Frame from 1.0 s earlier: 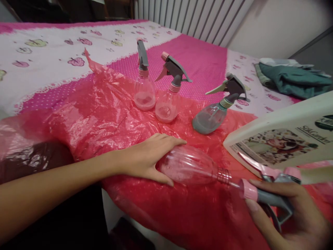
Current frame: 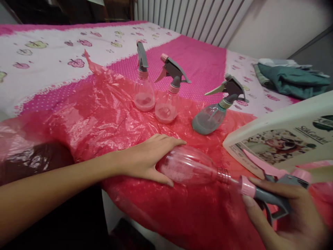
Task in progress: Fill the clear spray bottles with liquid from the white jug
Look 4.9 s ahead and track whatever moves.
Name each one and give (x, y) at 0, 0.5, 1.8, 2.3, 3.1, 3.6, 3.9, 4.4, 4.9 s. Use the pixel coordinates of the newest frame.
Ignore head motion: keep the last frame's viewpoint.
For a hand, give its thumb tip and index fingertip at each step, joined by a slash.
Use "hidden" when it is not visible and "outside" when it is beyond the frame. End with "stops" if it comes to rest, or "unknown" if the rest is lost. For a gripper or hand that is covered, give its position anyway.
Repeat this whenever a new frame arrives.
grey and pink trigger spray head: (277, 190) (274, 187) (271, 188) (272, 190) (273, 192) (273, 191) (274, 191) (265, 187) (257, 185)

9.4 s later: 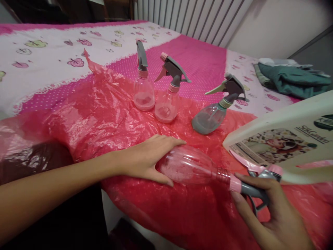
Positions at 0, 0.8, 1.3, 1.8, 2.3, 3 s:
grey and pink trigger spray head: (257, 185) (257, 185) (257, 185) (257, 185) (271, 190) (276, 189)
right hand: (235, 190)/(236, 183) (235, 189)/(236, 182) (234, 189)/(235, 181) (234, 188)/(235, 181) (246, 194)/(247, 186) (244, 193)/(245, 185)

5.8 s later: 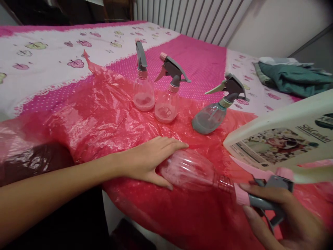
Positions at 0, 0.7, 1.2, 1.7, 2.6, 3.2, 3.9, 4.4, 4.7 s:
grey and pink trigger spray head: hidden (263, 175) (264, 175) (258, 173) (266, 176) (275, 180) (274, 176) (278, 178) (274, 179)
clear pink spray bottle body: (190, 172) (181, 164) (185, 169) (181, 168) (185, 166) stops
left hand: (175, 191)/(191, 149) (167, 183)/(181, 142) (165, 182)/(184, 142) (167, 183)/(181, 144) (168, 182)/(186, 143) stops

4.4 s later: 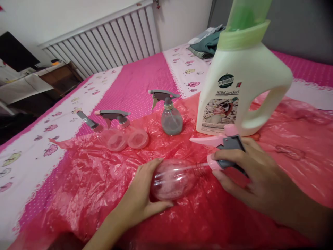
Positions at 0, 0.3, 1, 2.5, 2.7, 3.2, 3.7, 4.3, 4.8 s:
grey and pink trigger spray head: (228, 149) (227, 152) (227, 150) (229, 150) (223, 155) (223, 152) (225, 152) (224, 154) (223, 151)
right hand: (218, 169)/(215, 168) (216, 170)/(216, 168) (216, 166)/(217, 165) (215, 170)/(215, 168) (212, 171)/(211, 170) (211, 168)/(210, 166) (220, 168)/(210, 167) (215, 181)/(213, 168) (211, 175)/(212, 165)

